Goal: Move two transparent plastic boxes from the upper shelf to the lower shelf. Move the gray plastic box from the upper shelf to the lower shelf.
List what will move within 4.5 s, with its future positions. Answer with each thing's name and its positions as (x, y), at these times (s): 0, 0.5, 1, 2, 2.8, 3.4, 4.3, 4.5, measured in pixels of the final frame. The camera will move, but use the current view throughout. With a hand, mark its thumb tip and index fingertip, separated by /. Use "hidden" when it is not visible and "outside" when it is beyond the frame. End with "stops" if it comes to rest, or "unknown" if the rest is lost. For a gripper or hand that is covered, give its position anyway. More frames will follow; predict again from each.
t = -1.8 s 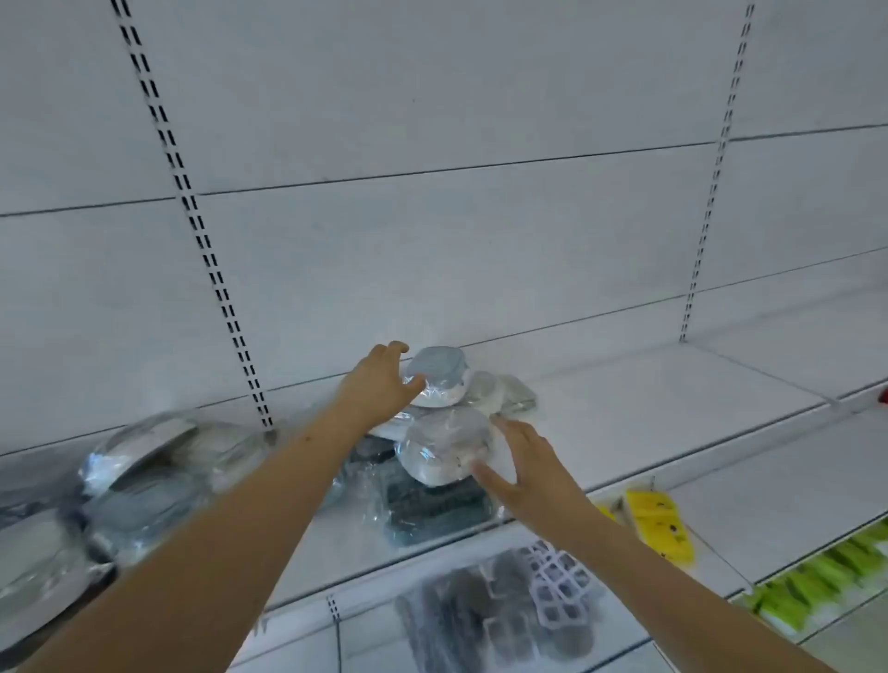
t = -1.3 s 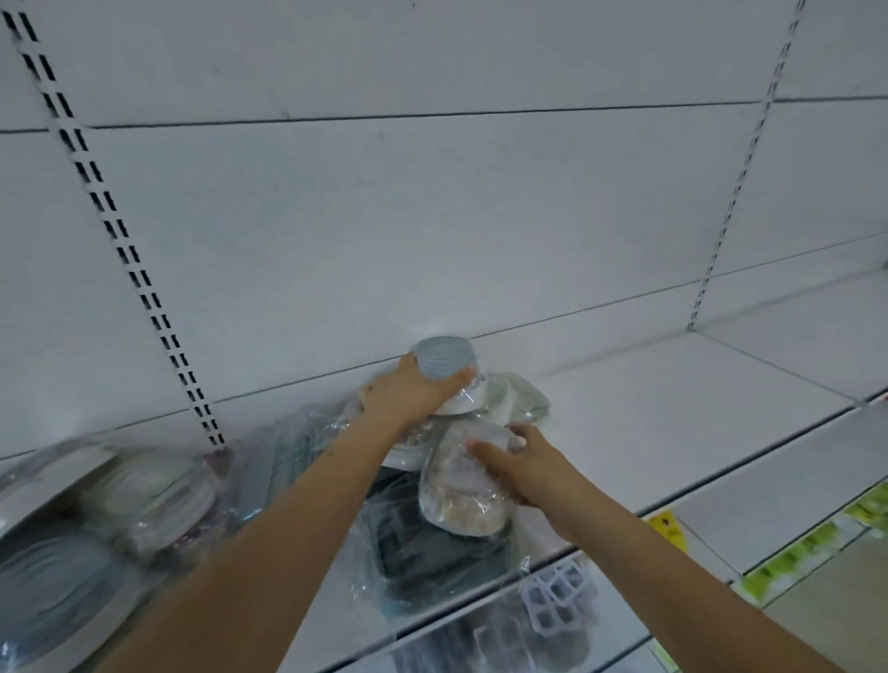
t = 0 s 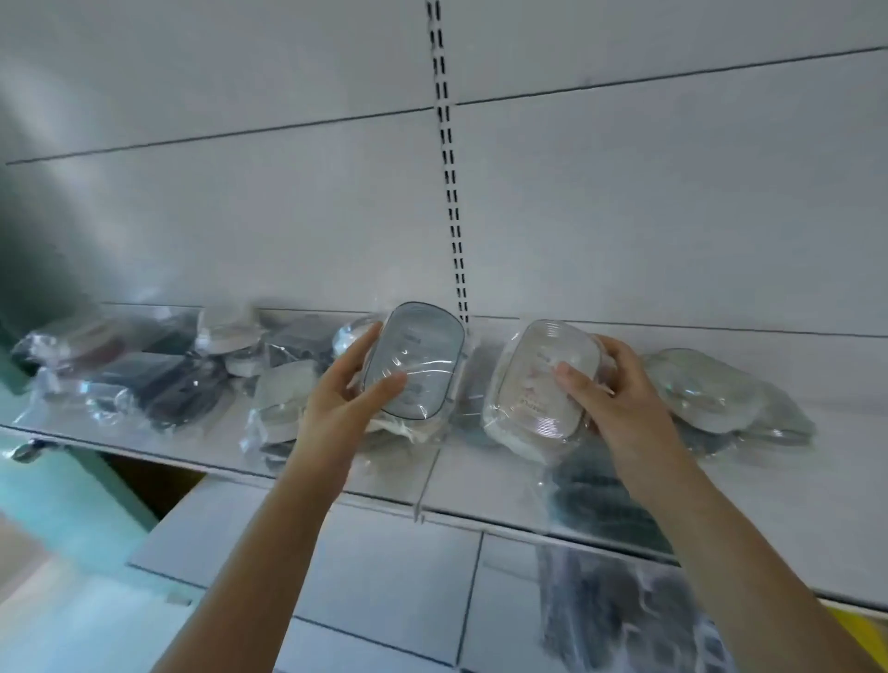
blue-lidded transparent box: (416, 365) outside (29, 584) (187, 499) (173, 503) stops
clear white plastic box: (542, 389) (91, 549) (164, 544) (249, 508) (222, 506) (198, 504) stops
dark gray rectangular box: (139, 384) (139, 384) (139, 384) (139, 384) (139, 384) (139, 384) (68, 346) (11, 376)
left hand: (405, 381)/(386, 327) outside (18, 579)/(30, 577) (180, 499)/(175, 498) outside (40, 386)/(40, 362) (1, 357)/(37, 343) outside
right hand: (557, 366)/(574, 340) (45, 548)/(118, 483) (144, 528)/(178, 512) (241, 498)/(263, 492) outside (106, 356)/(140, 330) (39, 341)/(110, 310) outside/(34, 352)

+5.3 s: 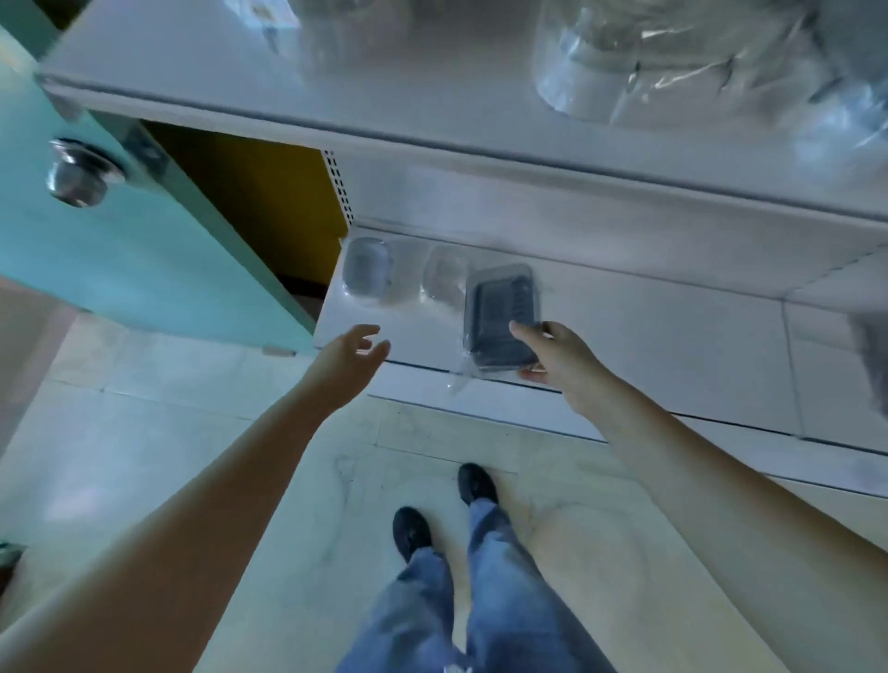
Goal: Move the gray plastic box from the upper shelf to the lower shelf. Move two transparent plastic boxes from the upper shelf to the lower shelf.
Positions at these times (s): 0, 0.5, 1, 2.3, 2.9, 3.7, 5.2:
dark gray rectangular box: (501, 316) (546, 297) (550, 283) stops
clear white plastic box: hidden hidden hidden outside outside outside (466, 344)
green-lidded transparent box: hidden hidden hidden hidden outside hidden (563, 304)
left hand: (387, 342)/(379, 331) (452, 366)/(447, 332) (496, 386)/(484, 344) outside outside unknown
right hand: (507, 321)/(517, 333) (557, 304)/(562, 315) (565, 291)/(581, 272) unknown

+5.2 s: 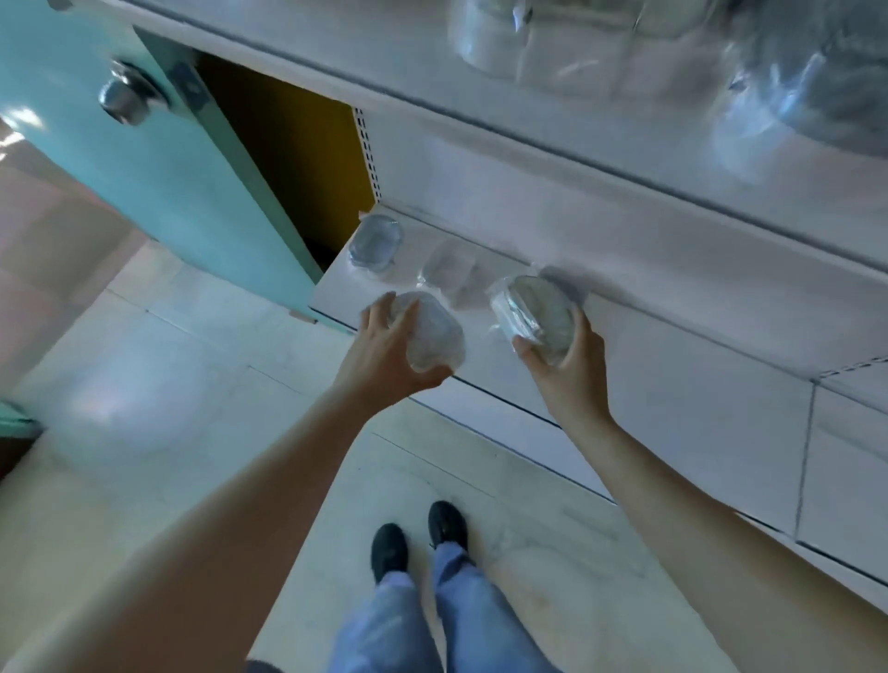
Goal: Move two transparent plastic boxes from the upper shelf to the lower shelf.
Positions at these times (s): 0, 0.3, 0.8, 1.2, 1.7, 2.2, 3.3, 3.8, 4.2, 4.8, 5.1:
clear white plastic box: (427, 330) (450, 274) (447, 260) stops
green-lidded transparent box: (536, 315) (525, 333) (512, 321) (643, 356) (661, 359) stops
left hand: (452, 378)/(421, 297) (453, 323)/(445, 251) (423, 292)/(446, 243) (511, 344)/(535, 307) (523, 374)/(550, 337) (680, 513)/(704, 447) unknown
right hand: (512, 337)/(563, 302) (501, 342)/(548, 326) (485, 333)/(542, 321) (613, 358)/(676, 365) (637, 368)/(692, 361) outside unknown

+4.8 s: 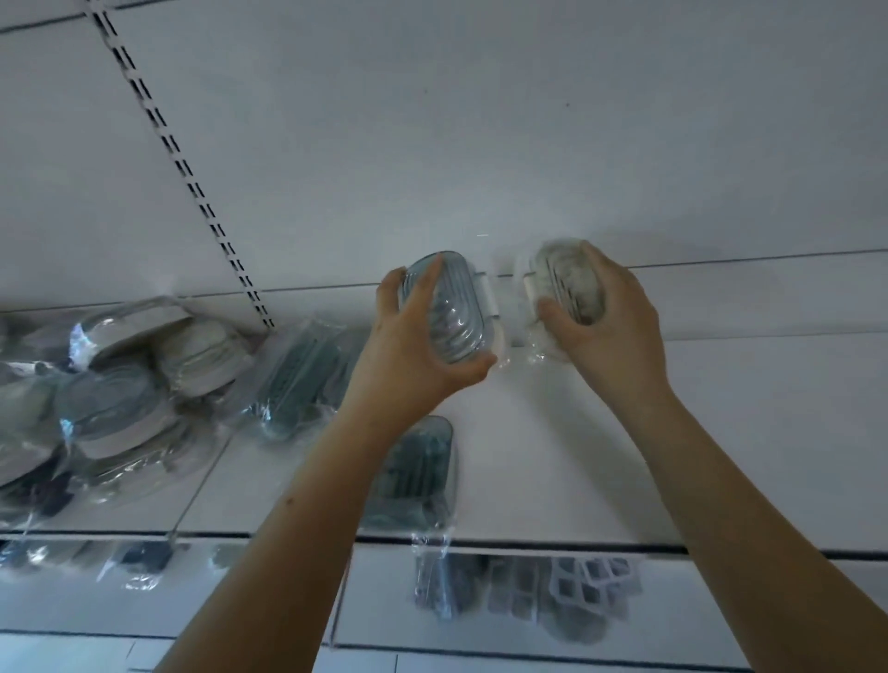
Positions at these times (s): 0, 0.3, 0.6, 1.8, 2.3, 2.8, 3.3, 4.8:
blue-lidded transparent box: (450, 308) (262, 368) outside (6, 655) (83, 621) (88, 606) (32, 588) (2, 536)
green-lidded transparent box: (566, 289) (418, 302) outside (124, 590) (220, 532) (232, 532) stops
left hand: (495, 361)/(442, 255) (331, 435)/(236, 293) outside outside/(17, 624) (86, 659)/(87, 590) (88, 648)/(80, 574) (32, 618)/outside (20, 551)/outside
right hand: (544, 298)/(587, 243) (384, 318)/(437, 230) outside (84, 610)/(130, 552) (188, 547)/(230, 511) (133, 548)/(177, 524) (35, 579)/(69, 565) (47, 634)/(83, 586)

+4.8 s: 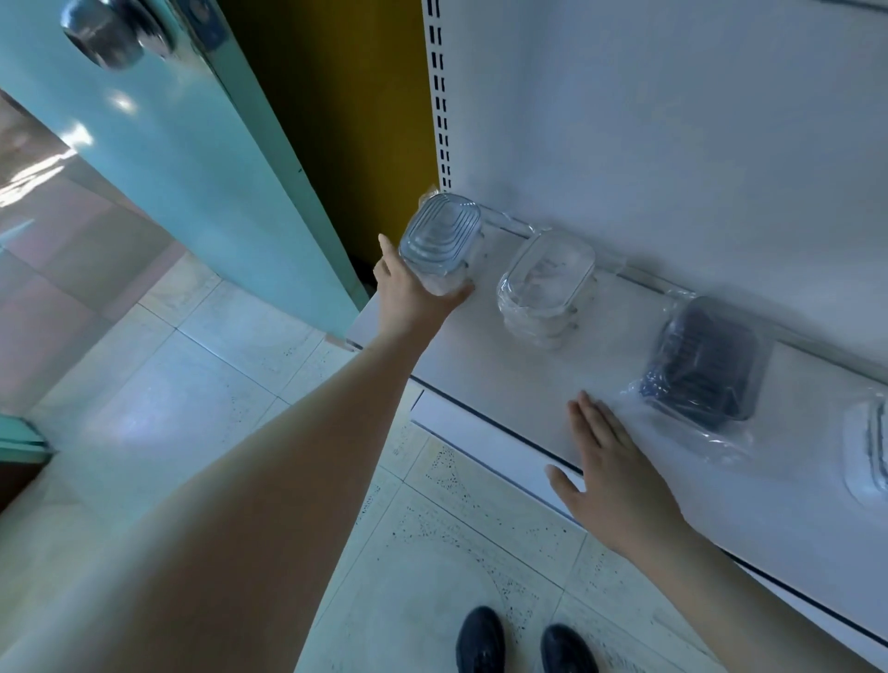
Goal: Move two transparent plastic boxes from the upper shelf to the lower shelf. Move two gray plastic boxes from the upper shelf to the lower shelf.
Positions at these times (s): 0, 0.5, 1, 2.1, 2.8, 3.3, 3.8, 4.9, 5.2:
left hand: (477, 281)/(387, 232) (641, 540)/(546, 404) unknown
right hand: (545, 455)/(576, 393) (641, 397)/(643, 279) unknown

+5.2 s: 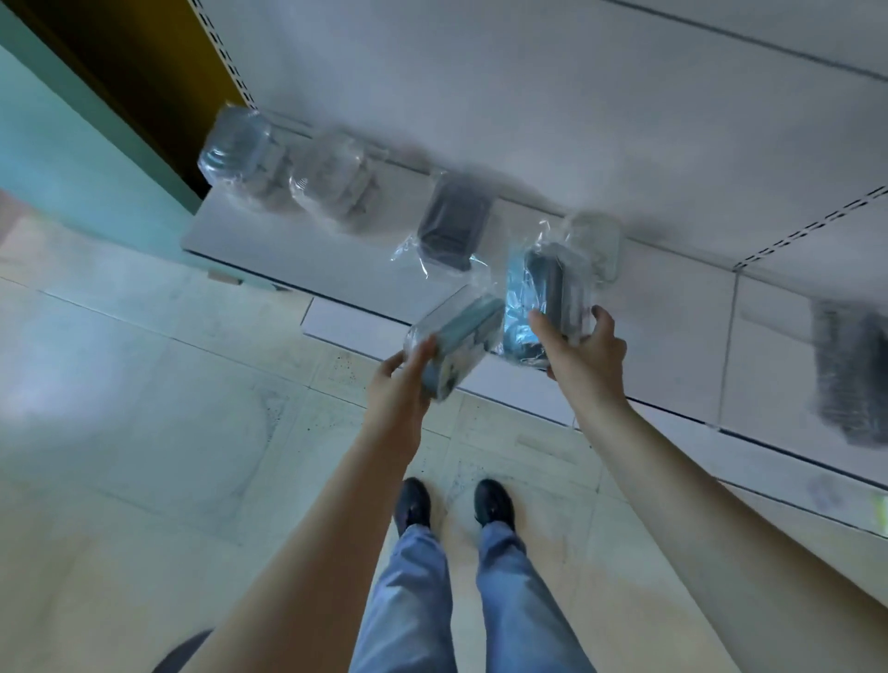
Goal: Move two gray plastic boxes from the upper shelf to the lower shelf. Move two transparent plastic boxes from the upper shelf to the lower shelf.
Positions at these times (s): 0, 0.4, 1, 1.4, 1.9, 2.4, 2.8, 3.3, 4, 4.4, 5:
gray-green rectangular box: (542, 301) (688, 336) (700, 321) (700, 321) (700, 321) hidden hidden hidden hidden hidden hidden
gray-green rectangular box: (458, 337) (525, 337) (670, 324) (715, 274) (708, 282) stops
left hand: (443, 337)/(427, 355) (516, 347)/(490, 340) (680, 385)/(635, 289) (607, 347)/(609, 287) (616, 342)/(610, 283) (871, 510)/(853, 394) unknown
right hand: (532, 313)/(589, 306) (662, 332)/(721, 346) (681, 323)/(669, 317) (739, 269)/(731, 271) (756, 264)/(760, 263) outside unknown

